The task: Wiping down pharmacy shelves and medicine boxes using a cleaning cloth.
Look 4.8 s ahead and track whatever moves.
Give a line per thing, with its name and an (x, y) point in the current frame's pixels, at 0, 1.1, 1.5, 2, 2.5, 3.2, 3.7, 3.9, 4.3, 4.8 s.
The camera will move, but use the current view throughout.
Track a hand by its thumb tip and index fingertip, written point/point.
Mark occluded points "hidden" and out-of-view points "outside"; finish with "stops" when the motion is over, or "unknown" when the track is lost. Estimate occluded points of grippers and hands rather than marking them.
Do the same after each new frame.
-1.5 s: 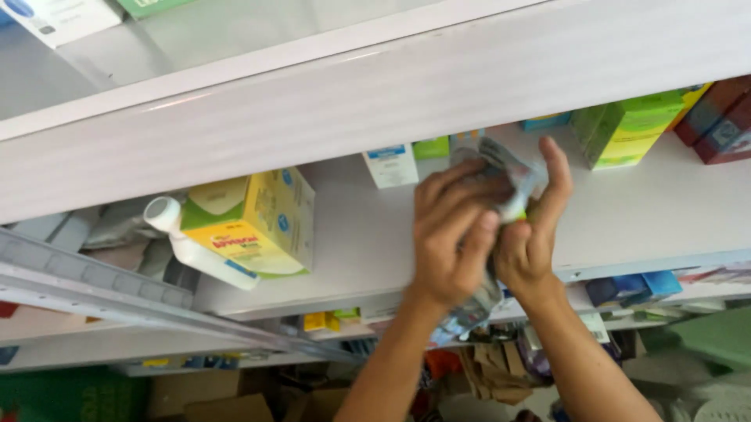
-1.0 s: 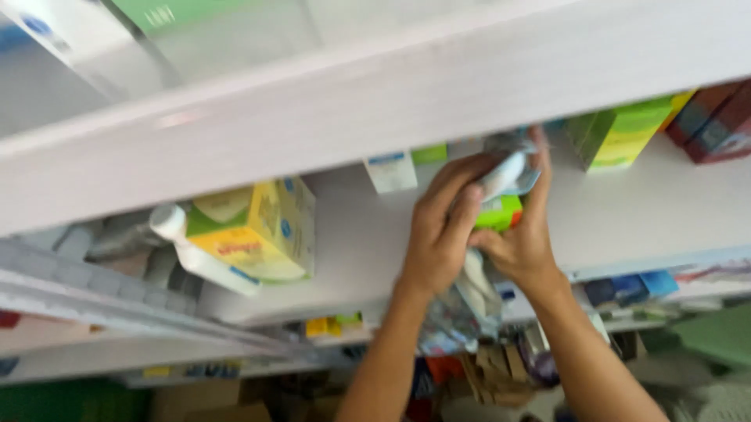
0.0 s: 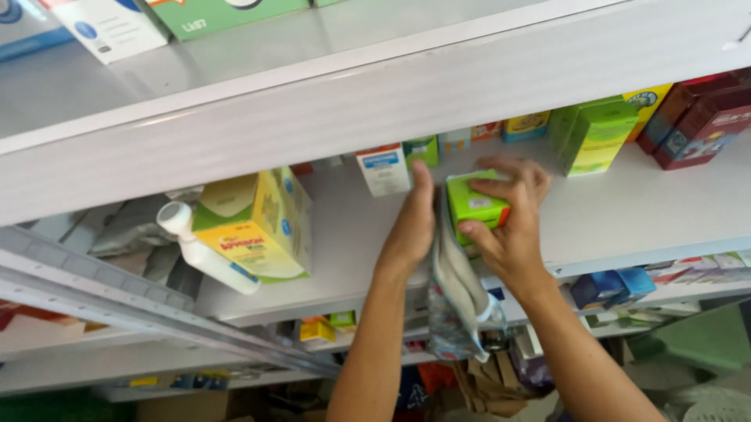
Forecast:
white and blue patterned cleaning cloth: (460, 281) (447, 271) (455, 239) (439, 242) (435, 233) (440, 284) (537, 308) (501, 238) (485, 250) (506, 266)
lime green medicine box with orange stripe: (478, 205) (472, 209) (493, 200) (483, 214) (478, 209) (468, 215) (458, 219) (455, 220) (457, 207) (462, 217)
left hand: (417, 171)/(458, 189) (415, 179)/(458, 190) (496, 287)/(465, 228) (488, 261)/(453, 234) (480, 263)/(442, 239) (441, 299)/(435, 298) (428, 212)/(409, 185) (457, 200)/(456, 181) (448, 203)/(454, 191) (448, 212)/(454, 194)
right hand: (456, 226)/(477, 184) (448, 227)/(476, 186) (493, 210)/(508, 181) (498, 203)/(503, 182) (495, 208)/(502, 183) (491, 219)/(495, 185) (559, 274)/(577, 253) (520, 241)/(539, 219) (487, 244)/(495, 216) (517, 247)/(517, 206)

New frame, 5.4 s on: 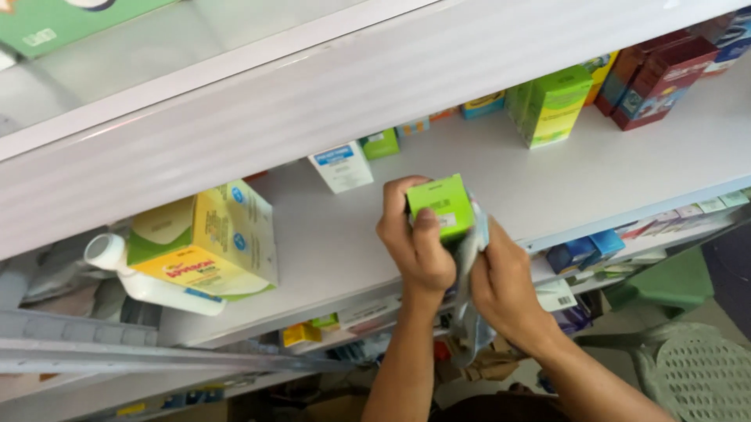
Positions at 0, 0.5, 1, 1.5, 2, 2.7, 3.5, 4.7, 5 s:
white and blue patterned cleaning cloth: (469, 281) (470, 291) (470, 253) (422, 292) (309, 268) (501, 295) (536, 348) (455, 257) (446, 232)
lime green medicine box with orange stripe: (441, 211) (442, 205) (419, 187) (376, 212) (276, 196) (262, 211) stops
left hand: (425, 207)/(429, 184) (422, 195)/(426, 178) (413, 191)/(424, 174) (340, 207)/(333, 179) (302, 315)/(268, 293) (426, 330)/(418, 293) (509, 321)/(495, 279) (416, 215)/(410, 202) (372, 233)/(370, 221)
right hand: (483, 248)/(472, 204) (488, 255)/(476, 231) (482, 192)/(442, 183) (417, 264)/(427, 240) (287, 247)/(304, 208) (588, 230)/(611, 216) (648, 364)/(623, 345) (429, 237)/(426, 192) (454, 228)/(439, 198)

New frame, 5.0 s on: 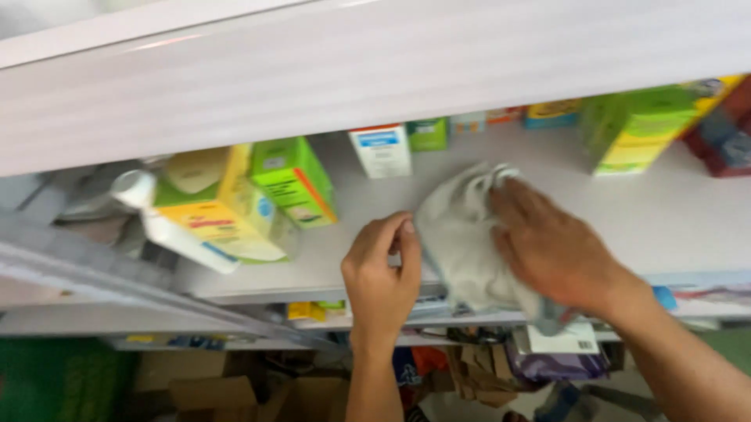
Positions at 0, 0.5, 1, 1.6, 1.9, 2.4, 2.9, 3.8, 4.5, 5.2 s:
white and blue patterned cleaning cloth: (481, 240) (509, 237) (517, 235) (535, 268) (570, 274) (568, 270) (655, 298) (638, 283) (532, 253) (510, 241)
lime green medicine box with orange stripe: (293, 181) (293, 181) (309, 159) (310, 166) stops
left hand: (403, 223)/(404, 210) (375, 210)/(302, 191) (403, 200)/(325, 181) (501, 217)/(480, 187) (471, 218)/(460, 186) (440, 203)/(437, 179) (505, 241)/(482, 186) (495, 256)/(466, 195) (447, 253)/(440, 202) (395, 210)/(406, 192)
right hand: (491, 238)/(483, 202) (525, 225)/(522, 189) (540, 226)/(531, 192) (491, 229)/(494, 195) (528, 255)/(520, 211) (529, 241)/(500, 206) (676, 302)/(657, 258) (656, 287)/(649, 259) (514, 247)/(522, 219) (462, 206)/(466, 174)

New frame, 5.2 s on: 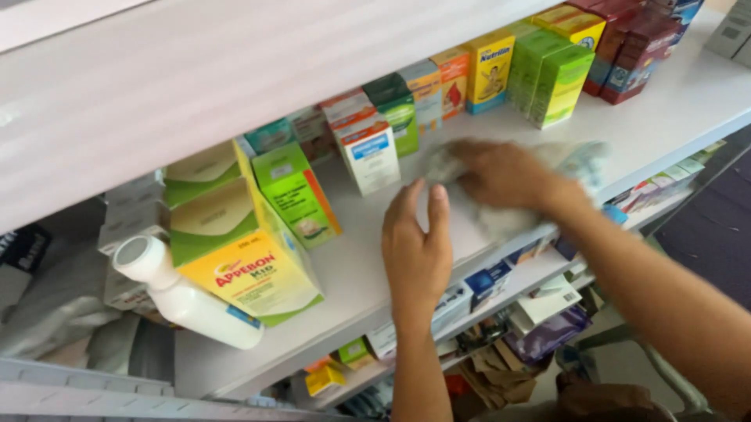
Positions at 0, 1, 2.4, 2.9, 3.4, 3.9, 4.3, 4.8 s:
white and blue patterned cleaning cloth: (522, 190) (578, 184) outside outside outside outside (680, 94) (593, 132)
white and navy medicine box with red logo: (745, 50) (745, 50) (745, 50) (745, 50) (728, 58) (648, 97) (558, 144) (500, 138)
left hand: (438, 193)/(423, 183) (474, 201)/(444, 186) (724, 115)/(693, 99) outside outside outside/(750, 36) (701, 87)/(626, 103) (589, 115)/(517, 111)
right hand: (466, 182)/(452, 155) (537, 186)/(525, 164) (715, 134)/(687, 103) outside outside outside (666, 115)/(648, 75) (584, 124)/(567, 91)

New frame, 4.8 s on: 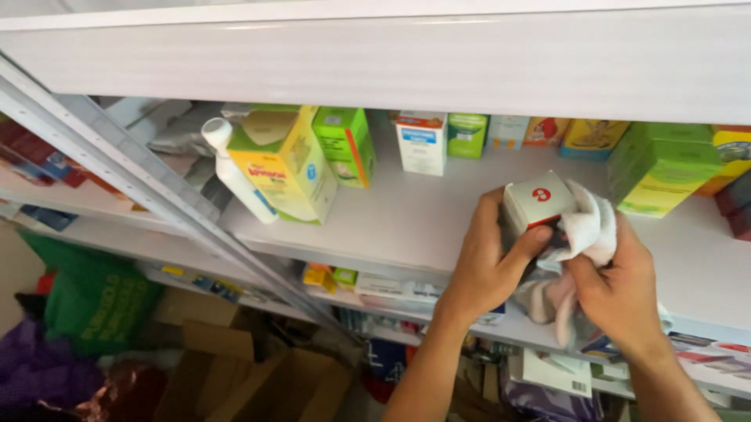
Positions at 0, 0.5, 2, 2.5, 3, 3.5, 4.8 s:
white and blue patterned cleaning cloth: (575, 252) (553, 233) (545, 220) (553, 230) (556, 225) (554, 238) (548, 275)
white and navy medicine box with red logo: (537, 206) (517, 220) (508, 219) (521, 209) (507, 203) (507, 206) (522, 218)
left hand: (544, 231)/(513, 189) (535, 225)/(521, 173) (537, 230)/(515, 175) (531, 226)/(510, 176) (519, 223)/(496, 173) (518, 224)/(492, 174) (508, 234)/(498, 182)
right hand: (572, 240)/(583, 203) (555, 215)/(555, 182) (549, 216)/(545, 183) (558, 246)/(564, 211) (562, 230)/(555, 211) (550, 233)/(555, 210) (508, 265)/(520, 211)

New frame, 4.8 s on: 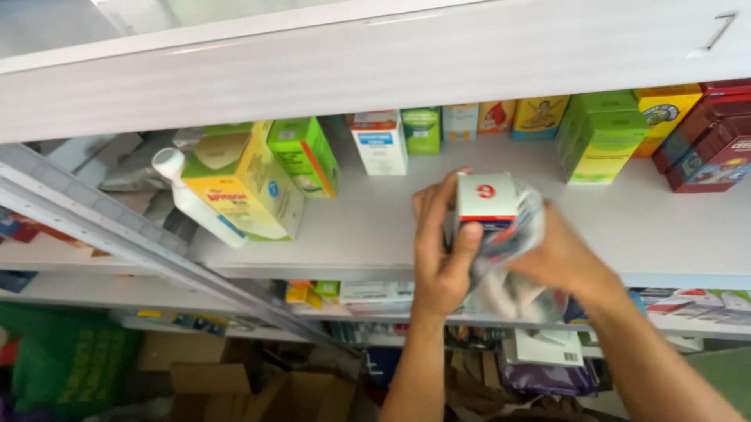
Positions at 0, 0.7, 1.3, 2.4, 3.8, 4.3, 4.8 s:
white and blue patterned cleaning cloth: (516, 258) (549, 257) (543, 252) (541, 255) (565, 227) (574, 278) (478, 223)
white and navy medicine box with red logo: (486, 207) (602, 181) (524, 199) (509, 200) (463, 203) (472, 202) (457, 209)
left hand: (470, 226)/(454, 178) (510, 309)/(463, 246) (491, 267)/(468, 216) (470, 239)/(444, 182) (476, 230)/(448, 198) (474, 234)/(453, 194) (467, 237)/(454, 198)
right hand: (479, 255)/(481, 201) (594, 212)/(568, 171) (521, 271)/(521, 249) (519, 255)/(517, 228) (593, 197)/(596, 181) (597, 207)/(589, 219) (463, 200)/(457, 192)

